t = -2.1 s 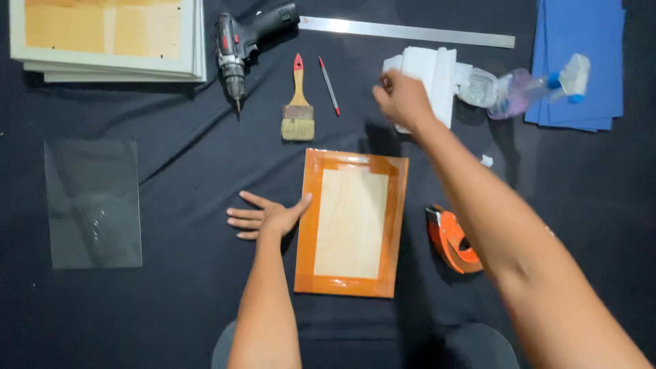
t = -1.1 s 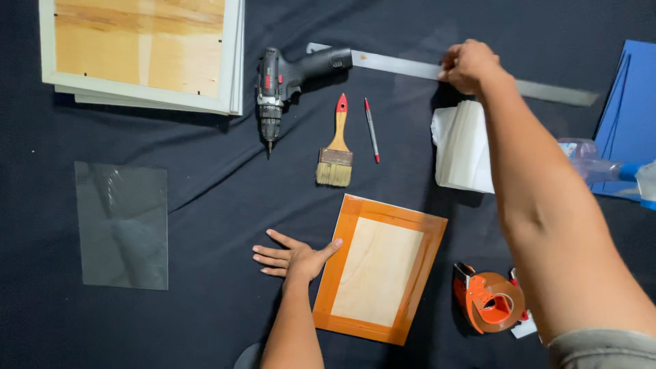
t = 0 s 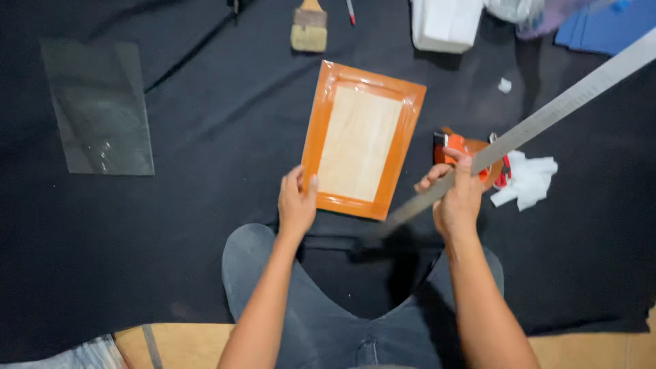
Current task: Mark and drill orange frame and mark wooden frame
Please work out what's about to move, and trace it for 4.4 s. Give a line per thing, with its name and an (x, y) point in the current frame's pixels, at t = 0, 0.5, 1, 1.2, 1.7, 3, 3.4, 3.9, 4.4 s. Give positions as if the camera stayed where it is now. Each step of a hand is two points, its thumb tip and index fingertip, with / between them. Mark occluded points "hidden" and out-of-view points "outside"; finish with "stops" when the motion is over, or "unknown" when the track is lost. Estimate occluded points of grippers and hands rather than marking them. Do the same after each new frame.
long steel ruler: (512, 139) (517, 169) (426, 235) (422, 229) (552, 240) (418, 232) (418, 228) (415, 226) (412, 226)
left hand: (313, 179)/(298, 167) (319, 207)/(298, 202) (289, 203)/(305, 202) (286, 200)/(309, 193) (344, 231)/(348, 219) (305, 214)/(297, 205) stops
right hand: (465, 156)/(442, 150) (504, 195)/(457, 166) (399, 232)/(404, 217) (403, 232)/(415, 210) (611, 235)/(593, 235) (421, 224)/(420, 224) (418, 221)/(417, 222) (417, 222)/(418, 231) (527, 164)/(524, 163)

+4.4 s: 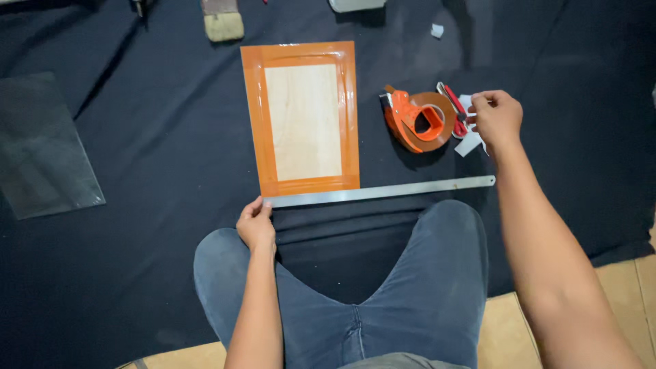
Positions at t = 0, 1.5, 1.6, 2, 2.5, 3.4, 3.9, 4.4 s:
red-tipped pen: hidden hidden hidden (360, 163) (350, 174) (343, 184) (346, 181) (340, 185)

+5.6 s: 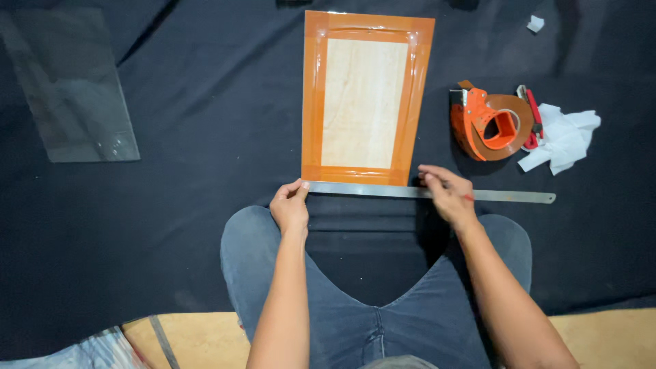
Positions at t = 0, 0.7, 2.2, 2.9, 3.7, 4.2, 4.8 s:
long steel ruler: (425, 193) (430, 194) (428, 195) (437, 192) (464, 35) (458, 31) (464, 22)
red-tipped pen: (447, 188) (422, 211) (445, 142) (427, 208) (440, 53) stops
orange tape dispenser: (491, 124) (491, 124) (505, 118) stops
left hand: (310, 184)/(303, 181) (308, 185)/(300, 181) (308, 185)/(301, 181) (302, 171)/(293, 166) (311, 24)/(302, 22) (306, 24)/(304, 29) (333, 18)/(305, 22)
right hand: (425, 178)/(420, 168) (400, 193)/(401, 182) (433, 133)/(441, 121) (417, 192)/(414, 190) (426, 45)/(429, 23) (430, 39)/(435, 24) (423, 38)/(432, 16)

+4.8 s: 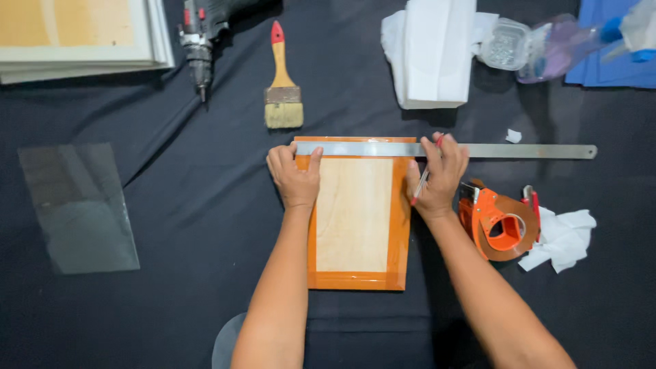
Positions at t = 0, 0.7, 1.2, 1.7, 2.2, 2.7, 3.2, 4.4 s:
long steel ruler: (445, 151) (439, 149) (439, 149) (439, 151) (439, 151) (438, 150) (440, 153) (439, 125)
red-tipped pen: (426, 171) (388, 140) (391, 139) (389, 139) (389, 139) (392, 138) (425, 221) (433, 214)
left hand: (321, 147)/(296, 149) (321, 148)/(296, 151) (321, 148)/(296, 151) (321, 148)/(297, 151) (322, 147)/(297, 151) (322, 147)/(297, 151) (322, 153)/(295, 148) (328, 212)/(262, 169)
right hand: (409, 159)/(415, 142) (364, 142)/(364, 135) (362, 141)/(362, 137) (362, 141)/(360, 138) (363, 142)/(361, 138) (368, 139)/(367, 139) (424, 190)/(434, 201) (495, 71)/(509, 21)

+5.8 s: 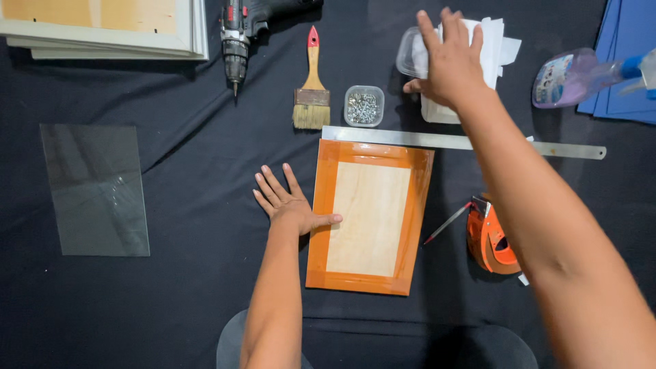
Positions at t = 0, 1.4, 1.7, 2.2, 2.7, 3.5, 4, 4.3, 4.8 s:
right hand: (407, 86)/(419, 23) (358, 94)/(363, 95) (360, 92)/(365, 94) (378, 175)/(381, 172) (369, 107)/(364, 102) (364, 112)/(367, 113) (377, 105)/(366, 108) (368, 108)/(366, 116) (368, 102)/(364, 107)

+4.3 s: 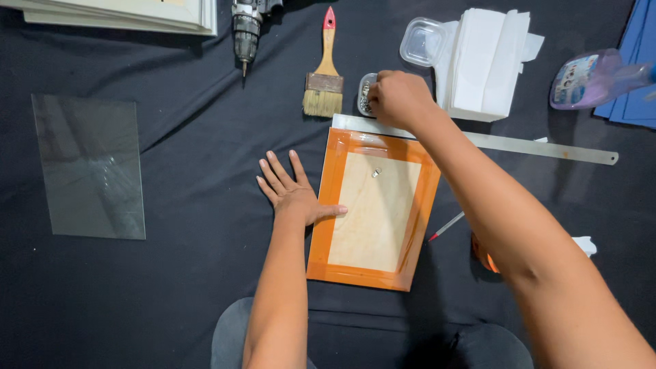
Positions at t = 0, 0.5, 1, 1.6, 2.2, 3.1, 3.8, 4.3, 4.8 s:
right hand: (381, 100)/(378, 109) (382, 94)/(377, 98) (385, 91)/(375, 99) (380, 100)/(372, 105) (387, 91)/(375, 99) (379, 90)/(376, 92) (389, 85)/(389, 91) (402, 92)/(396, 95) (404, 97)/(405, 99)

